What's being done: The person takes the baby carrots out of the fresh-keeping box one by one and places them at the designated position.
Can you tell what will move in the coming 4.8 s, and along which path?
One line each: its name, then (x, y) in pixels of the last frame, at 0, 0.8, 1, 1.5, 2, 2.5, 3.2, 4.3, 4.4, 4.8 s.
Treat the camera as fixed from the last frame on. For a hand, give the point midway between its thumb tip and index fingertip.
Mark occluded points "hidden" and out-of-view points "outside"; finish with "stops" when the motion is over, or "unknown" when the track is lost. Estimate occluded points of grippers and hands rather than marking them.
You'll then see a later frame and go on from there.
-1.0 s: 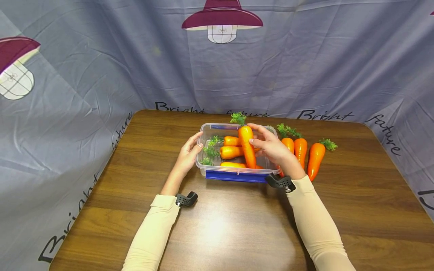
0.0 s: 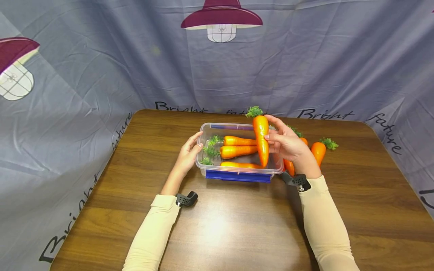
orange carrot with green top: (262, 139) (319, 151) (325, 154) (338, 158) (331, 161) (329, 162) (329, 162) (334, 165) stops
right hand: (268, 127) (326, 140) unknown

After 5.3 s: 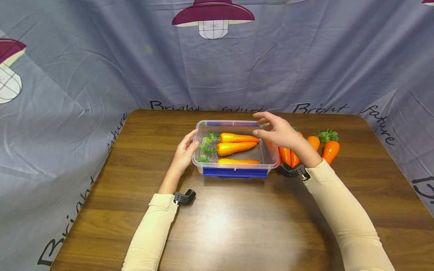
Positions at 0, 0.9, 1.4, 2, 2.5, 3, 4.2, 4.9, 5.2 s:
orange carrot with green top: (237, 162) (230, 162) (232, 158) (253, 135) (308, 133) (347, 157) (339, 161) stops
right hand: (258, 124) (232, 163) (233, 157) (257, 124) (316, 121) (357, 145) (353, 151) (357, 142) (327, 127)

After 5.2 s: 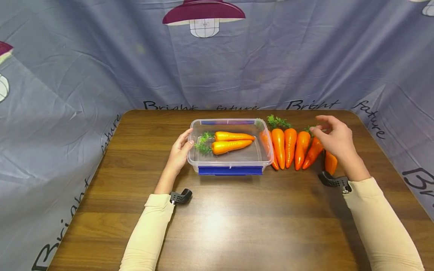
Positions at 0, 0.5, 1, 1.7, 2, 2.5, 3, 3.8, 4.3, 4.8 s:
orange carrot with green top: (230, 146) (230, 146) (230, 146) (224, 150) (225, 150) (224, 148) (234, 132) (316, 131) (350, 151) (346, 154)
right hand: (320, 123) (258, 124) (233, 135) (226, 148) (227, 150) (224, 146) (236, 129) (318, 117) (361, 139) (360, 144)

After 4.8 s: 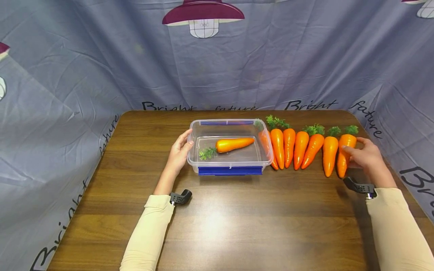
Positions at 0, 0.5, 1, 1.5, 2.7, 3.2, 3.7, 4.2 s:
right hand: (358, 143) (355, 144) (357, 145) (362, 141) (232, 132) (230, 142) (229, 148) (228, 149)

